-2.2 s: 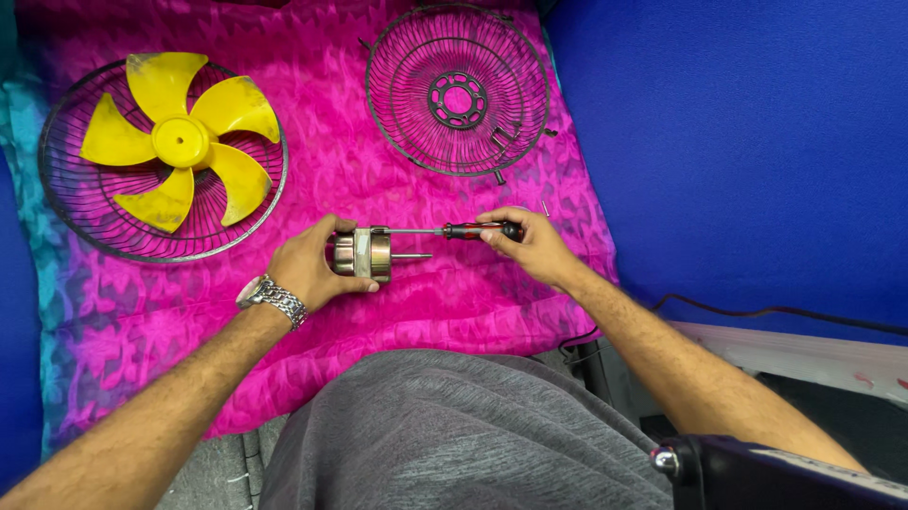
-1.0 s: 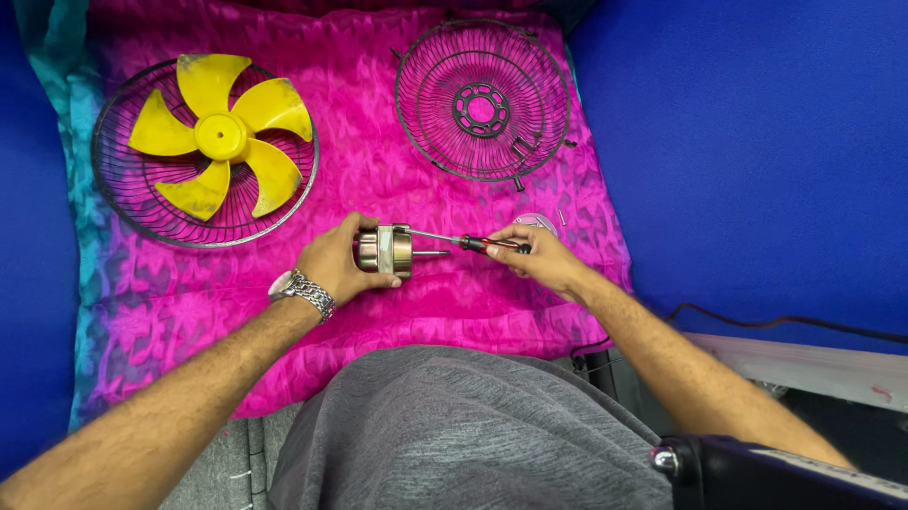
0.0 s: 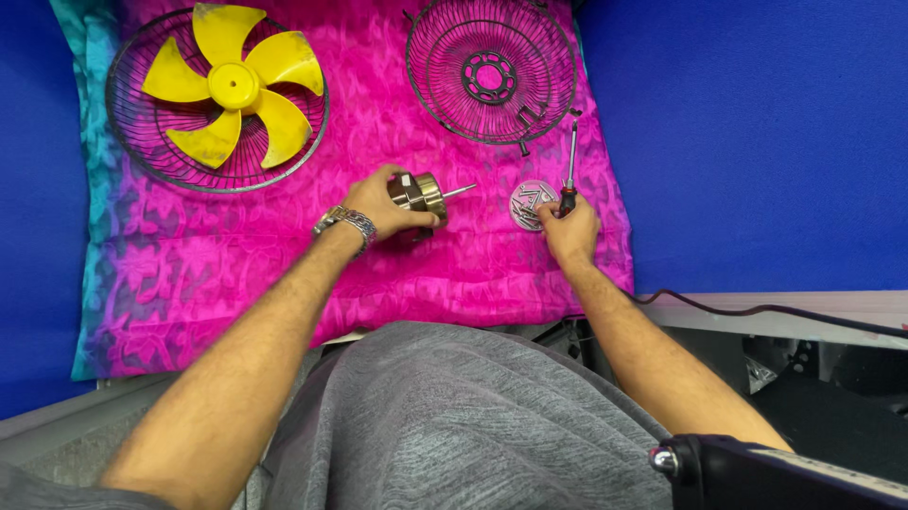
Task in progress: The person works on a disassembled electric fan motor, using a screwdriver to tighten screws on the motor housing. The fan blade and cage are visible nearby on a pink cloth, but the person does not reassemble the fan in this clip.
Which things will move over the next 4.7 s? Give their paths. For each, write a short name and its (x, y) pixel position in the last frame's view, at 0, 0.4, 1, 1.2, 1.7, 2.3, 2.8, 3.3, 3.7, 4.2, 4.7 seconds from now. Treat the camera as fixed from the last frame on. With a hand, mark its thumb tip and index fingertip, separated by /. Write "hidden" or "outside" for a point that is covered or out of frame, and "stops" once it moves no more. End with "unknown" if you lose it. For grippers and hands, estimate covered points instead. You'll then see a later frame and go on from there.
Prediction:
metal fan motor: (417, 203) (425, 222) (406, 205) (408, 217) stops
screwdriver with black and red handle: (569, 184) (556, 178) (552, 178) (515, 181) (465, 159) (436, 150) (452, 143) (506, 169) (593, 212) (543, 189) (545, 186)
small silver screw: hidden hidden hidden (471, 205) (422, 191) (416, 192) hidden hidden hidden hidden hidden
left hand: (432, 225)/(398, 177) (438, 224)/(405, 187) (410, 199)/(391, 177) (413, 209)/(395, 191) stops
right hand: (541, 210)/(554, 209) (532, 202)/(555, 198) (512, 204)/(528, 202) (478, 215)/(495, 208) (433, 189)/(450, 186) (423, 191)/(431, 177) (438, 182)/(439, 165) (475, 194)/(489, 191) (561, 231)/(574, 233) (526, 207)/(538, 206) (535, 202)/(542, 199)

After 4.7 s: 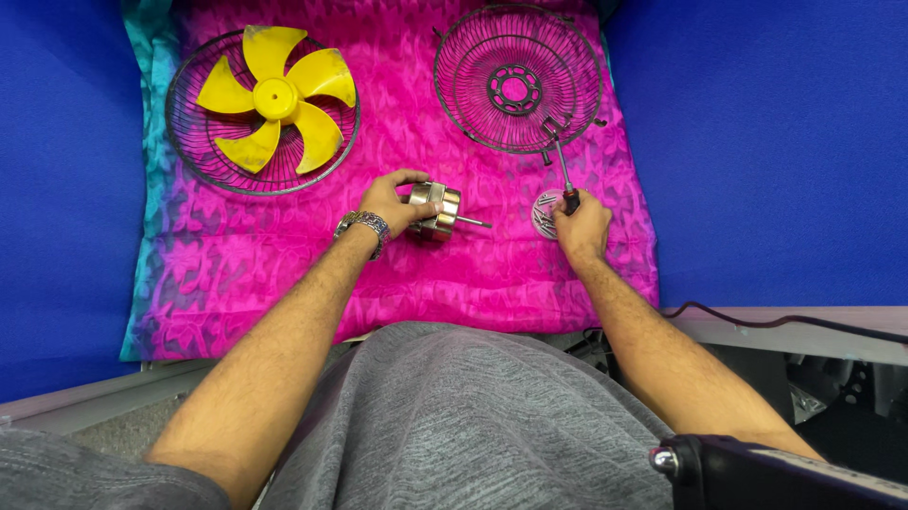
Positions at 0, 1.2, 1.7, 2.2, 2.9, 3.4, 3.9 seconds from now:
screwdriver with black and red handle: (569, 188) (566, 178) (503, 156) (484, 148) (507, 219) stops
left hand: (439, 209)/(426, 178) (441, 204)/(430, 176) (446, 201)/(436, 188) (436, 168)/(438, 156) (402, 179)/(400, 169) (416, 190)/(414, 181) (422, 193)/(422, 184)
right hand: (558, 204)/(565, 201) (554, 196)/(565, 191) (467, 179)/(486, 182) (445, 158)/(462, 165) (515, 242)/(510, 215) (528, 244)/(523, 228) (525, 244)/(518, 225)

